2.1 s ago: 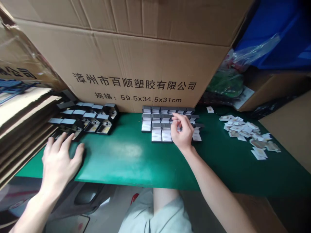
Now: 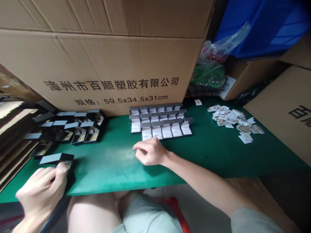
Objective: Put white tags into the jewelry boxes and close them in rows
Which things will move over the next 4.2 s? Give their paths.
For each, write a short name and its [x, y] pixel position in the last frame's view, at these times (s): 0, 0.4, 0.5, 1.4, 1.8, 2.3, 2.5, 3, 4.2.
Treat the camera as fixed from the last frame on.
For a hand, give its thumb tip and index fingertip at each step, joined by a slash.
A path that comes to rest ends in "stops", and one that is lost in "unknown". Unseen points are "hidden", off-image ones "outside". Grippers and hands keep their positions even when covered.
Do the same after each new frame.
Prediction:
gray jewelry box with unlined interior: hidden hidden hidden [128, 150] [130, 153] [131, 150] [131, 148] [121, 104] [115, 116]
right hand: [139, 150]/[134, 152] [126, 166]/[132, 167] [125, 167]/[132, 168] [214, 131]/[212, 126] [213, 129]/[218, 124] [218, 130]/[217, 125] [220, 130]/[217, 126] [220, 130]/[220, 126] [214, 114]/[207, 112]

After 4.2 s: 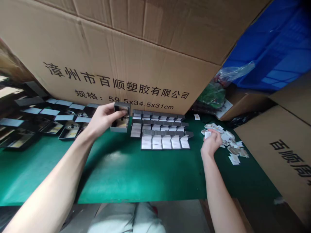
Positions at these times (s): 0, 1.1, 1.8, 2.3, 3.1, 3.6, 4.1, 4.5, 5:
gray jewelry box with unlined interior: [121, 118] [166, 172] stops
gray jewelry box with white lining: [147, 140] [147, 140] [147, 140] [147, 140] [145, 137] [112, 144] [104, 146] [104, 146] [105, 143]
gray jewelry box with white lining: [157, 140] [157, 140] [146, 158] [144, 155] [140, 155] [110, 168] [101, 173] [98, 172] [99, 168]
gray jewelry box with white lining: [136, 129] [136, 129] [136, 129] [136, 129] [136, 129] [136, 129] [136, 129] [124, 134] [124, 143]
small white insert card: [207, 135] [199, 133] [199, 133] [198, 133] [199, 133] [198, 134] [160, 122] hidden hidden
left hand: [126, 111]/[126, 111] [155, 158]/[156, 148] [141, 174]/[142, 169] [145, 167]/[145, 160] [145, 153]/[139, 150] [117, 161]/[112, 156] [109, 165]/[104, 159] [103, 166]/[100, 162] [105, 162]/[102, 158]
right hand: [213, 132]/[206, 129] [204, 133]/[198, 131] [204, 132]/[198, 131] [204, 132]/[198, 130] [203, 132]/[197, 130] [202, 132]/[197, 130] [145, 118]/[153, 125] [131, 127]/[133, 126] [128, 147]/[132, 147]

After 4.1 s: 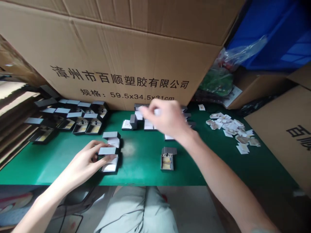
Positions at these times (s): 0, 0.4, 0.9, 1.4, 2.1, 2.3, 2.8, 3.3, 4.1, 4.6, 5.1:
gray jewelry box with white lining: [112, 139] [112, 139] [112, 136] [113, 131] [101, 135] [101, 135] [101, 135] [101, 135] [101, 135] [101, 135] [109, 129]
gray jewelry box with white lining: [109, 161] [106, 159] [107, 157] [110, 150] [109, 150] [109, 150] [109, 150] [109, 150] [109, 150] [109, 150] [112, 147]
gray jewelry box with white lining: [130, 123] [126, 127] [126, 135] [127, 135] [126, 136] [126, 133] [127, 135] [129, 134] [137, 123] stops
left hand: [115, 154]/[112, 149] [110, 154]/[109, 152] [112, 152]/[110, 149] [115, 146]/[111, 147] [117, 132]/[124, 119] [122, 136]/[134, 123] [126, 128]/[131, 124] [127, 127]/[135, 119] [122, 127]/[124, 112] [114, 161]/[111, 150] [120, 156]/[105, 144]
right hand: [142, 109]/[151, 116] [133, 120]/[136, 119] [131, 138]/[135, 138] [135, 139]/[136, 141] [132, 133]/[135, 137] [131, 132]/[135, 136] [132, 128]/[134, 122] [135, 125]/[136, 124] [143, 115]/[141, 110] [142, 117]/[140, 114] [143, 117]/[142, 116]

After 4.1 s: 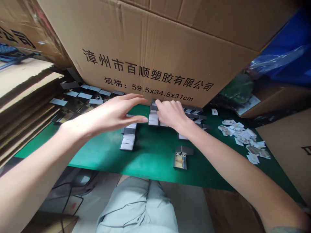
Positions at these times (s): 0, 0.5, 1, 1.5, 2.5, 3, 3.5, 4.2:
gray jewelry box with unlined interior: [181, 158] [181, 158] [181, 158] [181, 158] [181, 158] [181, 158] [181, 158] [165, 155]
gray jewelry box with white lining: [130, 127] [130, 127] [133, 119] [142, 106] [149, 101] stops
gray jewelry box with white lining: [128, 139] [128, 139] [129, 137] [140, 120] [146, 114] stops
small white insert card: hidden hidden hidden hidden [226, 128] [213, 152] [202, 153] [168, 126]
left hand: [146, 119]/[148, 105] [130, 151]/[127, 140] [136, 147]/[121, 133] [146, 131]/[134, 117] [150, 127]/[139, 112] unknown
right hand: [162, 110]/[159, 105] [160, 112]/[157, 109] [160, 112]/[158, 111] [162, 110]/[158, 111] [236, 115]/[223, 123] [213, 150]/[213, 147] [205, 153]/[203, 149] [173, 128]/[169, 124]

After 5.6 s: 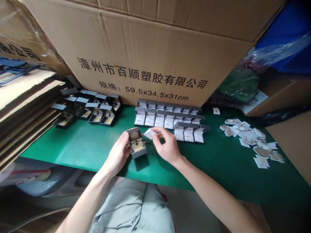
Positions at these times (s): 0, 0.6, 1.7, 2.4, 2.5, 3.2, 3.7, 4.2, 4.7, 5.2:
gray jewelry box with unlined interior: [137, 142] [135, 146] [133, 147] [134, 148] [134, 148] [133, 138] [133, 138] [137, 136] stops
white insert card with fabric flap: hidden hidden [235, 127] [228, 122] [223, 122] [148, 135] [149, 136] [147, 137] [152, 134] [152, 132]
left hand: [132, 133]/[137, 130] [133, 132]/[137, 133] [135, 132]/[139, 136] [137, 132]/[140, 136] [136, 132]/[140, 135] [126, 130]/[131, 125] [129, 130]/[129, 129] [135, 146]/[134, 123] stops
right hand: [154, 135]/[150, 132] [211, 137]/[204, 132] [235, 128]/[225, 129] [231, 125]/[234, 118] [224, 130]/[228, 119] [151, 133]/[150, 133] [154, 134]/[152, 135] [152, 138]/[149, 137] [155, 132]/[153, 131] [150, 137]/[153, 125]

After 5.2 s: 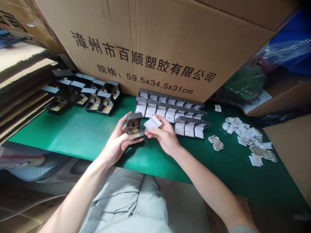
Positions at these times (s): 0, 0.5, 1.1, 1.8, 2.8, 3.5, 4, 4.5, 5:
gray jewelry box with unlined interior: [135, 126] [138, 129] [140, 129] [139, 133] [138, 135] [140, 136] [139, 136] [138, 138] [136, 136]
white insert card with fabric flap: [153, 124] [145, 132] [140, 135] [137, 136] [136, 136] hidden hidden hidden hidden
left hand: [135, 136]/[131, 113] [140, 141]/[135, 117] [141, 139]/[136, 115] [139, 135]/[138, 117] [141, 137]/[140, 121] [139, 137]/[139, 126] [137, 139]/[139, 124] [140, 139]/[142, 129] [133, 137]/[135, 129]
right hand: [150, 129]/[153, 117] [144, 135]/[145, 134] [144, 136]/[139, 134] [144, 137]/[137, 135] [143, 135]/[147, 134] [147, 135]/[142, 127] [149, 136]/[138, 127] [146, 137]/[135, 130] [149, 136]/[137, 123]

